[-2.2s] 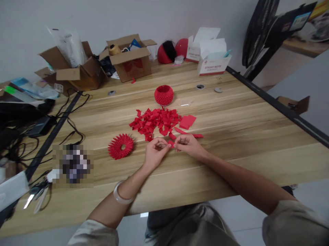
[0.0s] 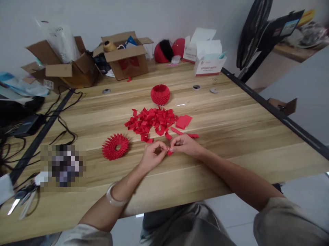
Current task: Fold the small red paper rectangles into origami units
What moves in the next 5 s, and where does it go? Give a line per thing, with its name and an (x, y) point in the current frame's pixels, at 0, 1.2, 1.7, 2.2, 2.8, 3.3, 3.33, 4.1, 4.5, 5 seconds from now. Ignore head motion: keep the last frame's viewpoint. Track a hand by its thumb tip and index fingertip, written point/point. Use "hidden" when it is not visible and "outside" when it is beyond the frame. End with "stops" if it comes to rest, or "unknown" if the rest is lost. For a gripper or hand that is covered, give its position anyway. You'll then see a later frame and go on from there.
small red folded paper unit: (170, 152) (168, 152) (166, 145) (167, 146) (166, 146) (166, 144) (167, 144) (166, 144) (166, 145) (168, 146)
left hand: (169, 150)/(167, 151) (169, 147)/(165, 149) (164, 143)/(162, 145) (168, 148)/(168, 148) (168, 146)/(165, 144) (167, 145)/(163, 141) (167, 145)/(163, 141) (168, 146)/(165, 142) stops
right hand: (169, 151)/(171, 150) (168, 149)/(170, 149) (167, 147)/(169, 148) (167, 147)/(170, 147) (170, 148)/(167, 150) (171, 143)/(169, 146) (171, 143)/(169, 145) (169, 144)/(168, 142) (167, 148)/(168, 145) (168, 148)/(170, 146)

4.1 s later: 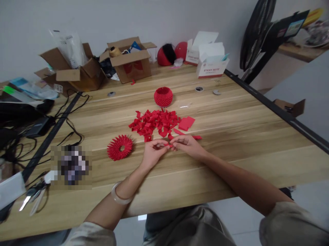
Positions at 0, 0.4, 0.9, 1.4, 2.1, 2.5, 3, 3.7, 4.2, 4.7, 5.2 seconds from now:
small red folded paper unit: (169, 146) (169, 146) (171, 147) (173, 149) (174, 149) (172, 150) (170, 147) (162, 140) stops
strip of nested red origami units: (184, 135) (184, 135) (184, 135) (184, 135) (184, 135) (184, 135) (184, 135) (182, 137) (181, 136) (182, 143) (182, 143)
left hand: (171, 147)/(168, 143) (172, 148)/(170, 146) (171, 147)/(170, 144) (172, 152)/(173, 149) (173, 153)/(172, 150) (174, 151)/(170, 151) (172, 148)/(168, 148) (164, 140)/(162, 137) (165, 141)/(164, 139) stops
right hand: (172, 145)/(171, 144) (170, 149)/(171, 147) (171, 149)/(173, 148) (174, 149)/(173, 147) (174, 150)/(173, 146) (173, 150)/(173, 145) (171, 150)/(172, 149) (181, 138)/(175, 133) (183, 138)/(175, 134) (175, 143)/(171, 140) (175, 144)/(171, 141)

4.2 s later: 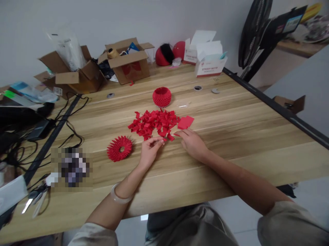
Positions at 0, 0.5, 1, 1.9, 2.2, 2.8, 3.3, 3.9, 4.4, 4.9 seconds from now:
small red folded paper unit: (161, 141) (162, 142) (162, 142) (170, 144) (170, 145) (167, 142) (168, 142) (170, 144) stops
strip of nested red origami units: (180, 136) (181, 143) (181, 142) (181, 144) (182, 144) (185, 152) (187, 152) stops
left hand: (165, 141)/(164, 139) (165, 142)/(165, 139) (166, 142)/(165, 139) (170, 146)/(169, 144) (171, 147)/(170, 146) (169, 145)/(167, 142) (168, 145)/(167, 143) (169, 146)/(168, 145) (170, 149)/(169, 147) (171, 149)/(169, 144)
right hand: (182, 138)/(174, 134) (175, 143)/(171, 140) (175, 143)/(171, 141) (172, 146)/(172, 144) (173, 146)/(175, 147) (173, 139)/(176, 147) (173, 141)/(176, 146) (172, 143)/(176, 148) (171, 143)/(174, 148) (172, 142)/(176, 144)

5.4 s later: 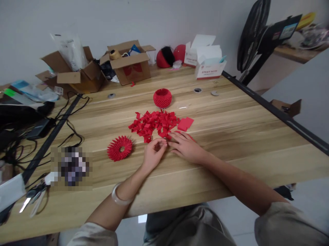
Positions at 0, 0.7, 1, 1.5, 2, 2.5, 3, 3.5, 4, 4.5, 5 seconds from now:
strip of nested red origami units: (186, 145) (185, 134) stops
small red paper rectangle: (169, 138) (170, 149) (169, 151) (169, 147) (165, 149) (170, 148) (169, 148) (171, 150) (169, 145) stops
left hand: (167, 145)/(166, 142) (168, 150)/(173, 147) (170, 149)/(172, 148) (169, 146)/(169, 143) (169, 146)/(168, 144) (168, 147)/(168, 145) (167, 148)/(168, 147) (168, 149)/(171, 148) (166, 146)/(168, 142) (169, 147)/(169, 143) (171, 149)/(172, 144)
right hand: (172, 149)/(167, 143) (172, 150)/(169, 150) (169, 152)/(171, 151) (173, 146)/(170, 148) (173, 151)/(168, 151) (172, 148)/(169, 147) (170, 149)/(170, 150) (174, 144)/(168, 142) (173, 149)/(167, 150) (171, 147)/(171, 146) (171, 145)/(173, 146)

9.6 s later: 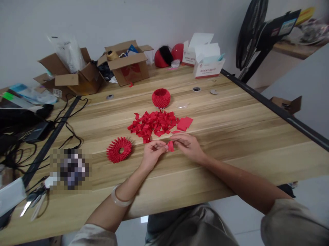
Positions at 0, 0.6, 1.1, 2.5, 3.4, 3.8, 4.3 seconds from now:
right hand: (174, 143)/(170, 142) (171, 147)/(171, 151) (172, 143)/(169, 147) (171, 147)/(171, 150) stops

